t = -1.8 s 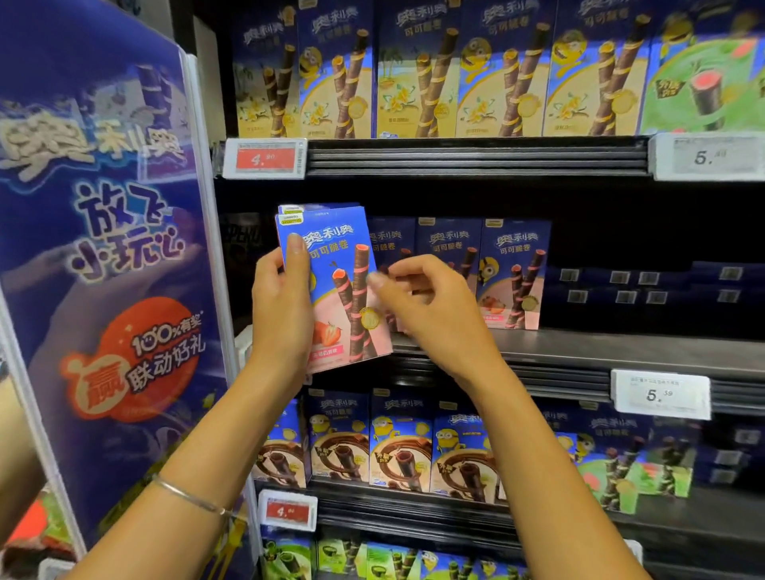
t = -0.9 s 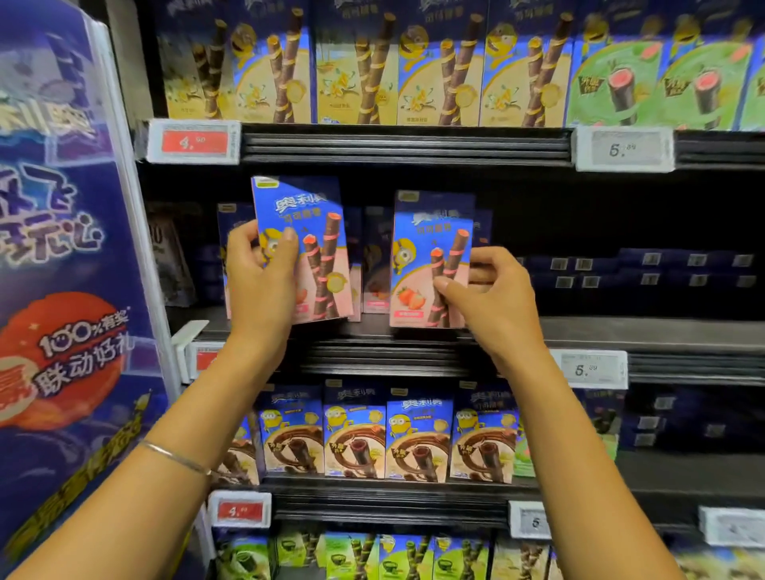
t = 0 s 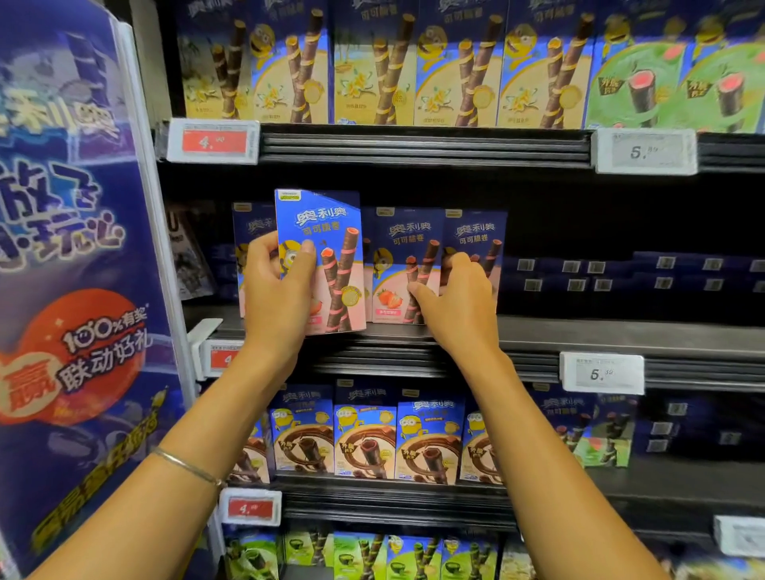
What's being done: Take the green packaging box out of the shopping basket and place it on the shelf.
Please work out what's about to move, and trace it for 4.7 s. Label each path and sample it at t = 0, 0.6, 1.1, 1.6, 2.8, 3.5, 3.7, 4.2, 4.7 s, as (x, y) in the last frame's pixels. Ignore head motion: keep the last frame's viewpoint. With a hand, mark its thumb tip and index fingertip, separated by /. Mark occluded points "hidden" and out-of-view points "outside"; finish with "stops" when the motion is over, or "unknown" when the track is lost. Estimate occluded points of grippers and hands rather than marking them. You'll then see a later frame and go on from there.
pink strawberry wafer roll box: (323, 261) (381, 256) (495, 270) (486, 270) (476, 267) (483, 270) (483, 270) hidden hidden
left hand: (303, 244)/(293, 237) (360, 242)/(354, 235) (322, 258)/(228, 225) (321, 265)/(223, 244) (322, 279)/(252, 253) (334, 268)/(283, 251) (385, 374)/(353, 342) outside outside
right hand: (413, 282)/(441, 264) (398, 279)/(417, 256) (509, 287)/(521, 269) (475, 296)/(508, 277) (454, 296)/(492, 281) (532, 281)/(535, 261) (586, 365)/(579, 347) outside outside

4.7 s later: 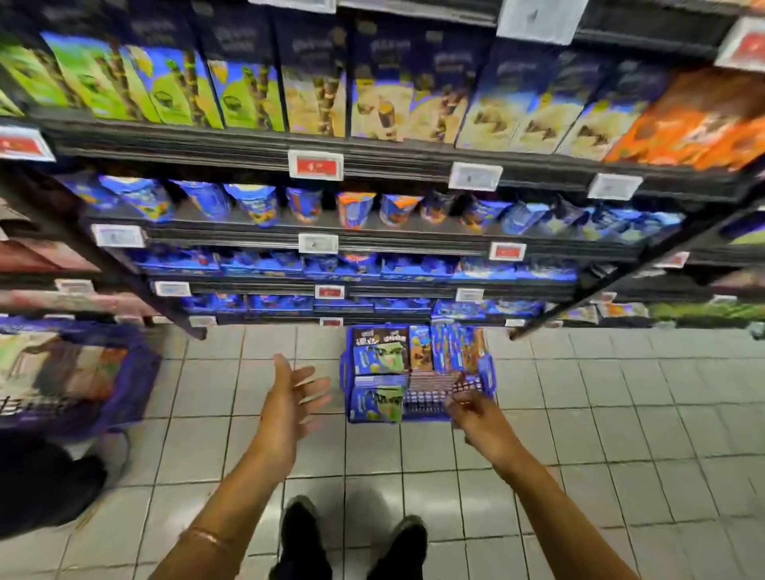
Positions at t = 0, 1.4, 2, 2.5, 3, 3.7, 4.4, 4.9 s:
green and blue wafer roll box: (379, 358) (380, 341) (364, 346) (350, 341) (351, 342) (364, 373) stops
green and blue wafer roll box: (377, 404) (377, 404) (373, 406) (397, 386) (374, 368) (357, 351) (354, 356) (356, 358)
green and blue wafer roll box: hidden hidden hidden (380, 412) (380, 412) (380, 412) (394, 408) (395, 378)
left hand: (280, 354)/(317, 368) (367, 341)/(379, 345) (356, 339)/(373, 348) (335, 336)/(356, 340) (371, 353)/(371, 349) (359, 352)/(359, 349) (344, 352)/(357, 351) (349, 352)/(357, 351)
right hand: (445, 401)/(442, 397) (387, 349)/(388, 343) (372, 422)/(375, 391) (394, 392)/(402, 377) (376, 374)/(386, 353) (393, 378)/(398, 395) (402, 393)/(404, 386) (408, 364)/(411, 359)

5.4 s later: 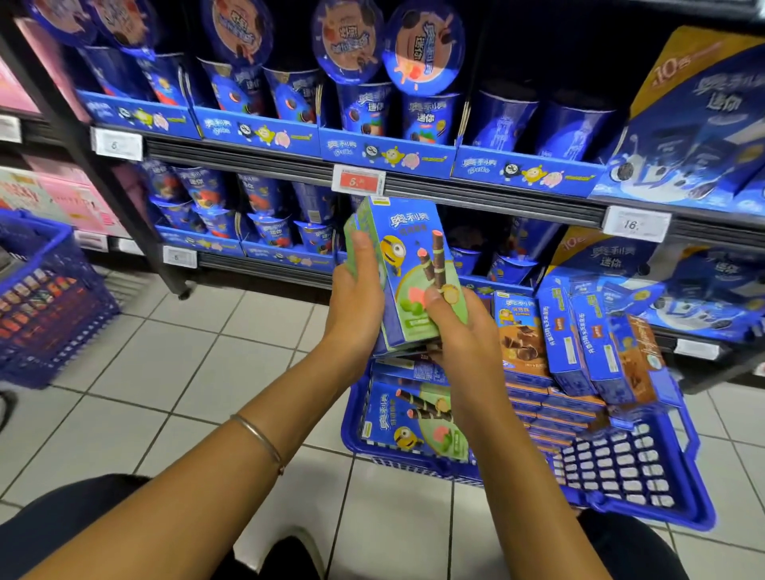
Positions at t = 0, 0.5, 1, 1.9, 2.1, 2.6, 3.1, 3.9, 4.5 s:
green and blue wafer roll box: (355, 245) (393, 346) (379, 322) hidden hidden hidden hidden hidden hidden
green and blue wafer roll box: (365, 233) (401, 336) (381, 309) hidden hidden hidden hidden hidden hidden
green and blue wafer roll box: (414, 271) (400, 264) (369, 235) (381, 199) (380, 160) hidden hidden hidden hidden
green and blue wafer roll box: (410, 371) (410, 371) (449, 347) (434, 231) (437, 192) hidden hidden hidden hidden
left hand: (362, 219)/(395, 253) (406, 259)/(378, 257) (371, 224)/(369, 232) (393, 192)/(358, 208) (394, 170)/(390, 191) unknown
right hand: (426, 290)/(418, 286) (459, 323)/(445, 313) (466, 338)/(467, 336) (453, 243)/(431, 251) (452, 211)/(433, 210) unknown

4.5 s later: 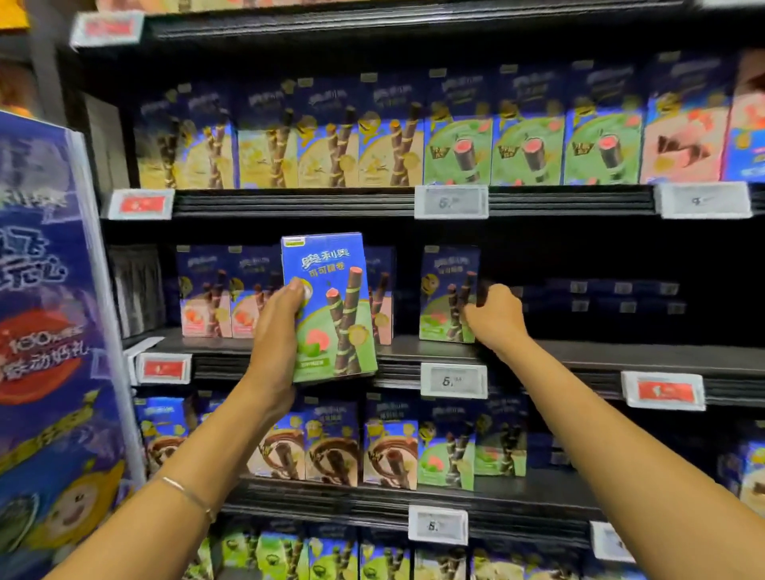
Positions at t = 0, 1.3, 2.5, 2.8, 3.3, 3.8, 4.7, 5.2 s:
green and blue wafer roll box: (329, 307) (379, 296) (357, 291) (367, 293) (371, 293) (373, 294) stops
green and blue wafer roll box: (449, 294) hidden (424, 286) stops
left hand: (293, 282)/(319, 292) (352, 276)/(381, 278) (329, 274)/(359, 281) (340, 273)/(370, 284) (342, 270)/(372, 280) (344, 271)/(374, 279) (349, 270)/(378, 276) (350, 271)/(379, 280)
right hand: (464, 308)/(475, 312) (422, 275)/(415, 286) (438, 312)/(443, 300) (436, 314)/(440, 299) (440, 316)/(440, 302) (446, 317)/(444, 306) (450, 319)/(447, 309) (451, 326)/(447, 318)

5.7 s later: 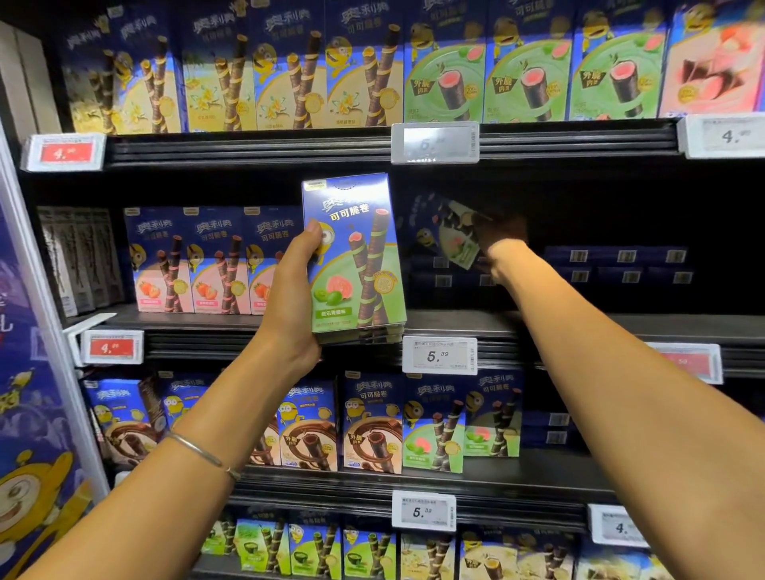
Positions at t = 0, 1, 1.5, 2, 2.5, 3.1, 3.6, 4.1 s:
green and blue wafer roll box: (449, 231) (427, 254) (416, 250) (418, 243) (433, 247) (412, 254) (419, 254) (422, 249)
right hand: (473, 218)/(475, 217) (425, 263)/(439, 232) (430, 283)/(431, 266) (436, 276)/(432, 263) (440, 205)/(448, 191) (406, 255)/(418, 238) (433, 289)/(438, 273) (430, 273)/(431, 259)

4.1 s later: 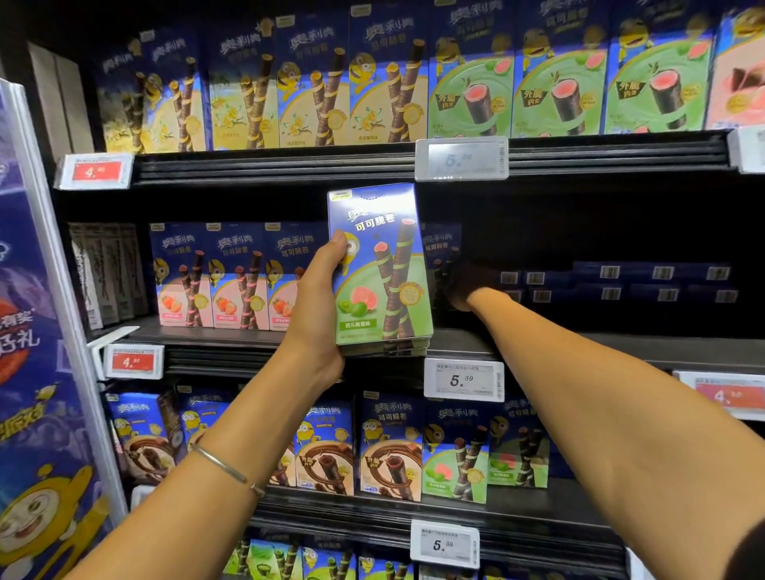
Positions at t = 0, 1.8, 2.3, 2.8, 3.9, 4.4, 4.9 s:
green and blue wafer roll box: (380, 264) (373, 269) (372, 269) (377, 268) (528, 262) (500, 267) (489, 265)
left hand: (345, 236)/(381, 246) (340, 241)/(374, 249) (339, 243)/(371, 251) (346, 243)/(376, 251) (347, 232)/(347, 253) (360, 233)/(365, 250) (354, 228)/(357, 246)

